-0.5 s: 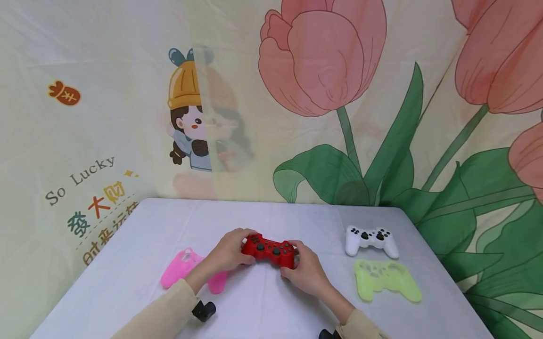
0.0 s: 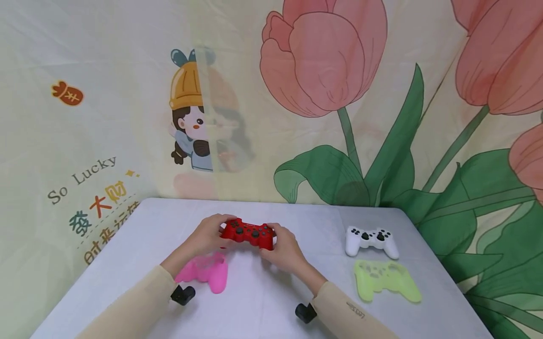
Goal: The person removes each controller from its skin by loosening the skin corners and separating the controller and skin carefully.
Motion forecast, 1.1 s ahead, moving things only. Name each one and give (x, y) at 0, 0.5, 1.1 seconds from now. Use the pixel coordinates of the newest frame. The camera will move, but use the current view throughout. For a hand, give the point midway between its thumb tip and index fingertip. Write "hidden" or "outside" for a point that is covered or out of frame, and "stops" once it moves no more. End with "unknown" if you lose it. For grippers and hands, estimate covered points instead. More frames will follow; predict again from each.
red game controller: (249, 233) (222, 225) (215, 226)
left hand: (233, 232) (208, 225) (202, 227)
right hand: (261, 239) (235, 230) (228, 229)

